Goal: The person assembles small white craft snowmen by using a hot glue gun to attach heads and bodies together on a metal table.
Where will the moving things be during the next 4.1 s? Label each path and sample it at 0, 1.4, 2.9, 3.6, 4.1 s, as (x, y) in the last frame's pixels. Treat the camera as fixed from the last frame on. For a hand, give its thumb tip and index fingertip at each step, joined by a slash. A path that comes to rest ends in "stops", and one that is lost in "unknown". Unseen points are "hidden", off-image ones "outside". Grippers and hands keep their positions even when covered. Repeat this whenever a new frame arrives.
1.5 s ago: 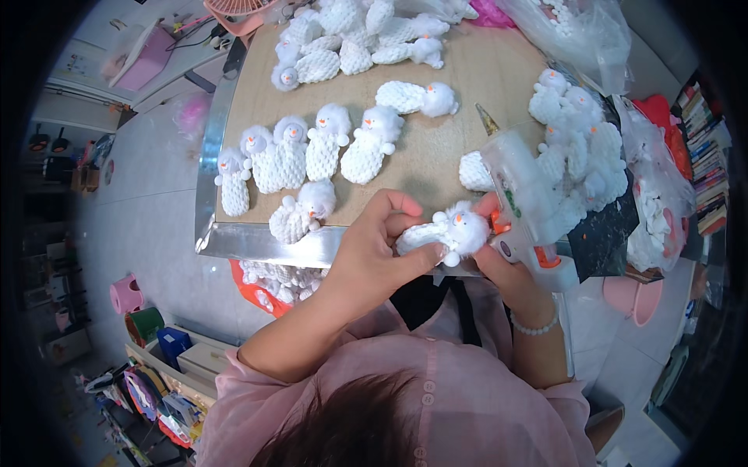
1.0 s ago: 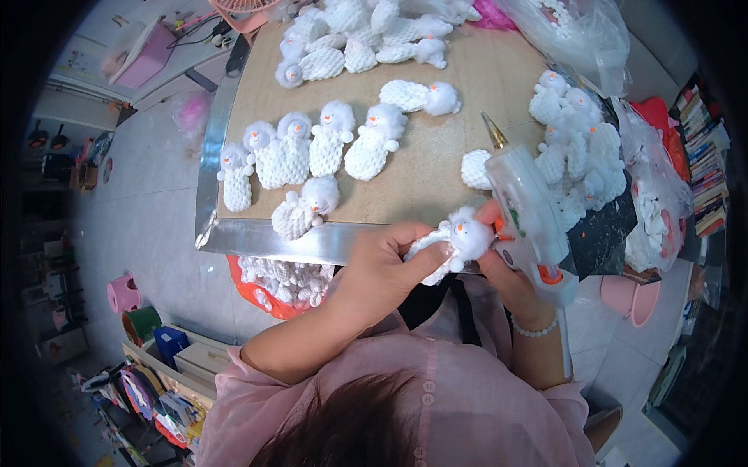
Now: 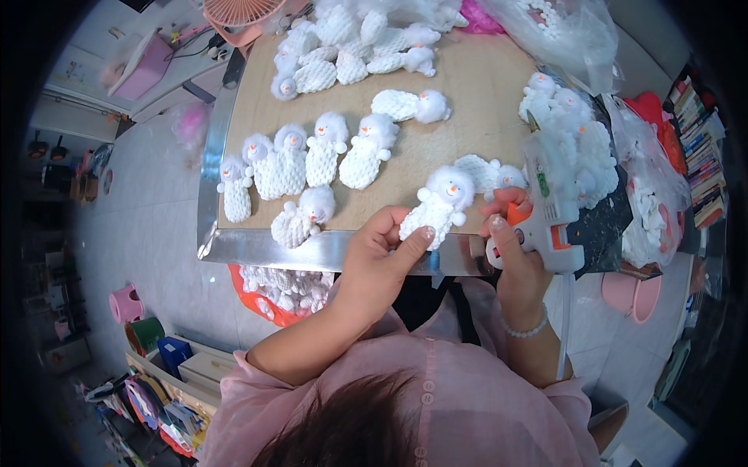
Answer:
white hot glue gun with orange trigger: (549, 204) (548, 209) (580, 228) (582, 239) (623, 258)
small white knitted snowman: (437, 207) (340, 203) hidden (259, 210) (259, 210)
small white knitted snowman: (411, 105) (411, 105) (446, 105) (443, 213) (443, 213)
left hand: (429, 230)/(429, 222) (339, 237)/(336, 217) (447, 118)/(422, 115) (433, 171)/(452, 165) (537, 21)/(542, 20)
right hand: (498, 224)/(504, 197) (510, 220)/(502, 201) (550, 240)/(547, 225) (552, 257)/(546, 237) (600, 264)/(596, 252)

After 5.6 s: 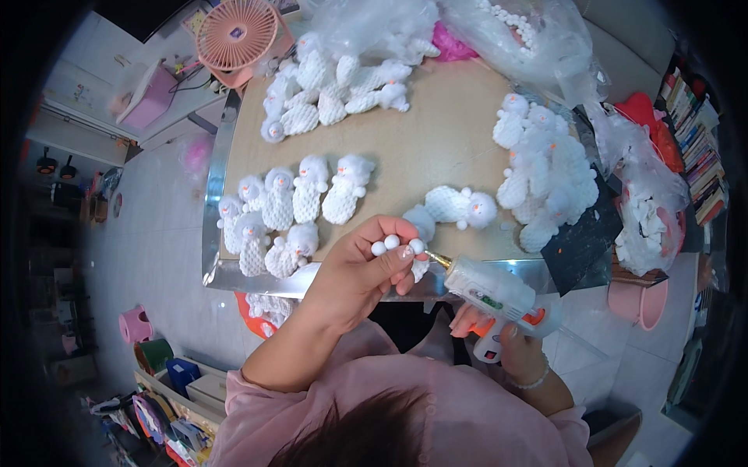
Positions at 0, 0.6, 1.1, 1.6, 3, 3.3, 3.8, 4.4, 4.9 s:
white hot glue gun with orange trigger: (497, 294) (494, 273) (484, 249) (477, 250) (482, 297) (486, 304) (484, 301) (492, 255) (460, 235)
small white pom-pom: (417, 245) (386, 244) (395, 240) stops
small white pom-pom: (392, 242) (359, 244) (378, 242) hidden (377, 248) (400, 248) (402, 255) (438, 297) (437, 245)
left hand: (406, 248)/(413, 237) (377, 246)/(380, 242) (389, 244)/(386, 235) (399, 251)/(395, 239) (363, 243)/(377, 237) (387, 246)/(398, 239) (387, 251)/(396, 246) (426, 286)/(417, 287) (413, 282)/(412, 253)
right hand: (499, 326)/(468, 314) (476, 310)/(461, 281) (456, 277)/(444, 259) (450, 279)/(443, 255) (467, 335)/(447, 311) (474, 337)/(452, 314) (474, 338)/(461, 318) (443, 302)/(443, 288) (447, 251)/(459, 235)

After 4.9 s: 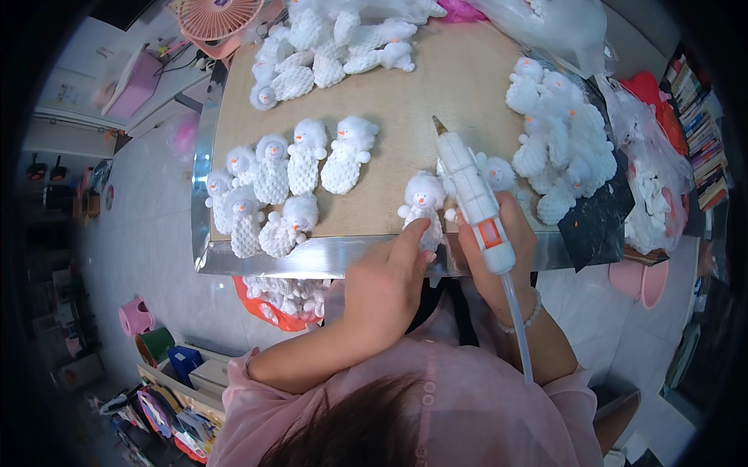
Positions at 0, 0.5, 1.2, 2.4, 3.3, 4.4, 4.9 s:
white hot glue gun with orange trigger: (477, 204) (454, 206) (522, 218) (480, 180) (536, 142) (584, 220) (580, 243)
small white knitted snowman: (423, 210) (419, 212) (419, 215) (238, 176) stops
small white knitted snowman: (348, 155) (348, 155) (348, 155) (346, 151) hidden hidden (294, 155)
small white knitted snowman: (288, 225) (288, 225) (288, 225) (287, 228) hidden hidden (251, 237)
small white knitted snowman: hidden hidden hidden hidden hidden (450, 85) (479, 126)
small white knitted snowman: hidden hidden hidden hidden hidden (430, 61) (430, 102)
crumpled clear plastic bag: hidden hidden outside outside outside outside (376, 51)
left hand: (425, 257)/(423, 225) (425, 256)/(424, 223) (409, 243)/(395, 236) (388, 181)/(384, 158) (315, 72)/(316, 64) (399, 81)/(414, 58) (422, 178)/(418, 160)
right hand: (463, 222)/(476, 204) (448, 225)/(462, 209) (483, 236)/(495, 214) (447, 210)/(457, 173) (498, 165)/(487, 138) (540, 245)/(536, 225) (537, 260)/(528, 234)

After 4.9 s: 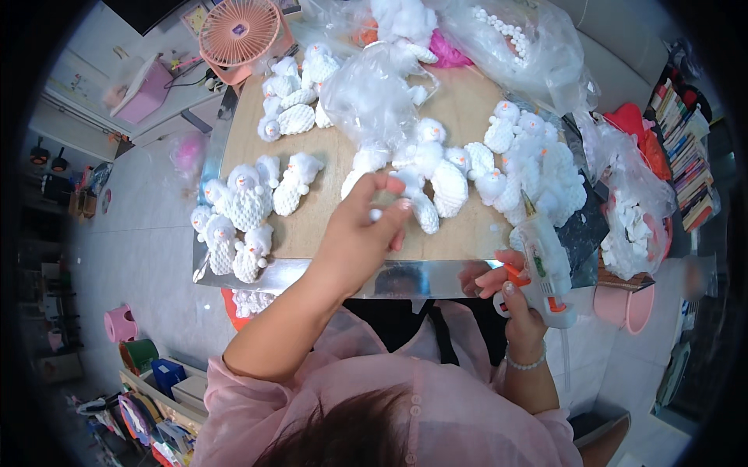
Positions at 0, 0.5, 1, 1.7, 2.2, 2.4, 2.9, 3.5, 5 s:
white hot glue gun with orange trigger: (546, 266) (497, 263) (449, 214) (500, 245) (511, 274) (509, 284) (457, 291) (509, 278) (485, 257)
small white knitted snowman: (416, 201) (416, 201) (416, 201) (440, 245) (447, 250) (437, 255) (405, 256) (417, 244) (417, 244)
small white knitted snowman: hidden hidden hidden (439, 213) (450, 217) (438, 187) stops
small white pom-pom: hidden (385, 259) (371, 247) hidden hidden hidden hidden (379, 235) (393, 243)
left hand: (404, 210)/(402, 195) (396, 256)/(410, 250) (370, 244)/(382, 237) (409, 242)/(421, 226) (423, 234)/(441, 223) (415, 207)/(430, 187) (376, 268)/(382, 262) (378, 238)/(384, 225) (391, 244)/(389, 243)
right hand: (506, 283)/(498, 260) (457, 296)/(450, 269) (432, 231)/(444, 205) (465, 261)/(477, 237) (461, 290)/(468, 269) (461, 297)/(464, 276) (421, 319)/(416, 285) (482, 306)/(477, 284) (456, 288)/(446, 267)

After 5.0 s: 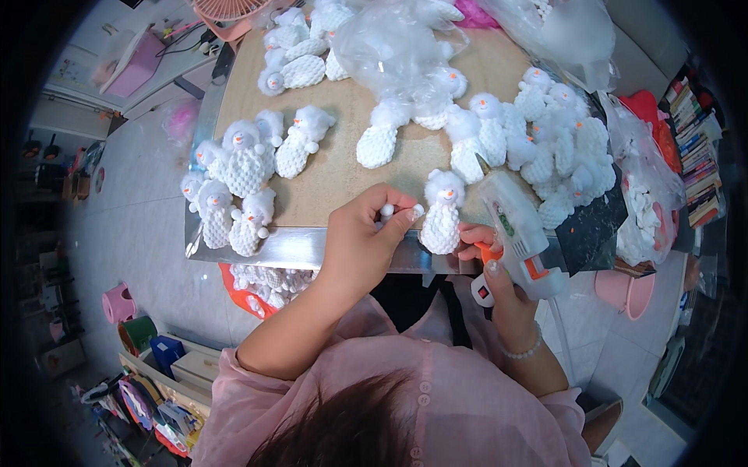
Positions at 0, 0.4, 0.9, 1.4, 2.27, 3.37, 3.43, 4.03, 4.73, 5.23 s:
white hot glue gun with orange trigger: (518, 231) (515, 227) (504, 234) (487, 235) (499, 271) (519, 225) (518, 224) (485, 192) (458, 193) (510, 209)
small white knitted snowman: (442, 212) (442, 212) (438, 213) (427, 195) (431, 192) (431, 192) (431, 192) (430, 191) (425, 191) (442, 179)
small white pom-pom: (417, 210) (422, 209) (423, 211) (409, 185) stops
small white pom-pom: (387, 210) (392, 207) (402, 214) (409, 213) (425, 211) (465, 256) (465, 256) (457, 203) (459, 191) (460, 182)
left hand: (412, 212)/(410, 210) (416, 215)/(412, 208) (430, 224)/(419, 210) (405, 190)/(395, 174) (409, 212)/(422, 201) (445, 256)/(432, 245) (445, 255)/(431, 245) (419, 226)/(421, 201) (422, 230)/(421, 205) (393, 218)/(392, 199)
right hand: (486, 264)/(474, 239) (485, 258)/(472, 231) (470, 261)/(461, 235) (451, 260)/(447, 222) (494, 309)/(460, 288) (468, 264)/(471, 252) (468, 265)/(471, 256) (464, 215)/(483, 200) (451, 213)/(469, 193) (476, 228)/(488, 206)

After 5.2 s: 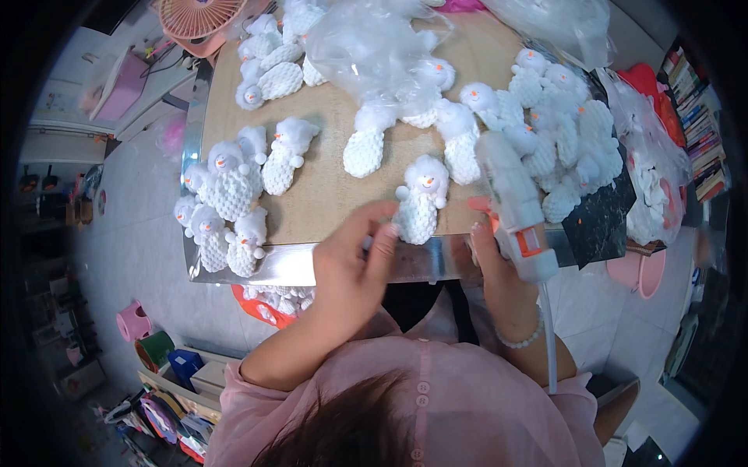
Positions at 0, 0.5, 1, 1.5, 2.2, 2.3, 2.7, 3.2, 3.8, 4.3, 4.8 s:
white hot glue gun with orange trigger: (514, 208) (469, 238) (503, 234) (492, 277) (486, 270) (486, 268) (493, 243) (473, 236) (454, 240) (496, 242) (486, 266)
small white knitted snowman: (368, 140) (371, 139) (390, 217) stops
small white pom-pom: hidden hidden hidden (358, 228) (390, 228) (388, 229) (354, 204) (370, 208) (377, 212) (368, 210) hidden
small white pom-pom: hidden hidden hidden hidden hidden hidden (318, 229) (334, 229) (324, 231) (314, 233) (368, 214)
left hand: (390, 227)/(387, 206) (355, 177)/(346, 171) (348, 256)/(346, 228) (356, 227)/(361, 212) (380, 229)/(388, 218) (376, 230)/(385, 218) (350, 208)/(349, 202) (366, 214)/(364, 207) (382, 223)/(370, 207) (317, 234)/(329, 218) (358, 218)/(370, 198)
right hand: (479, 230)/(490, 206) (432, 274)/(436, 250) (458, 264)/(464, 241) (466, 315)/(453, 284) (466, 311)/(457, 300) (465, 309)/(458, 294) (461, 290)/(454, 250) (442, 275)/(440, 233) (426, 280)/(426, 247) (462, 281)/(449, 251) (481, 306)/(450, 282)

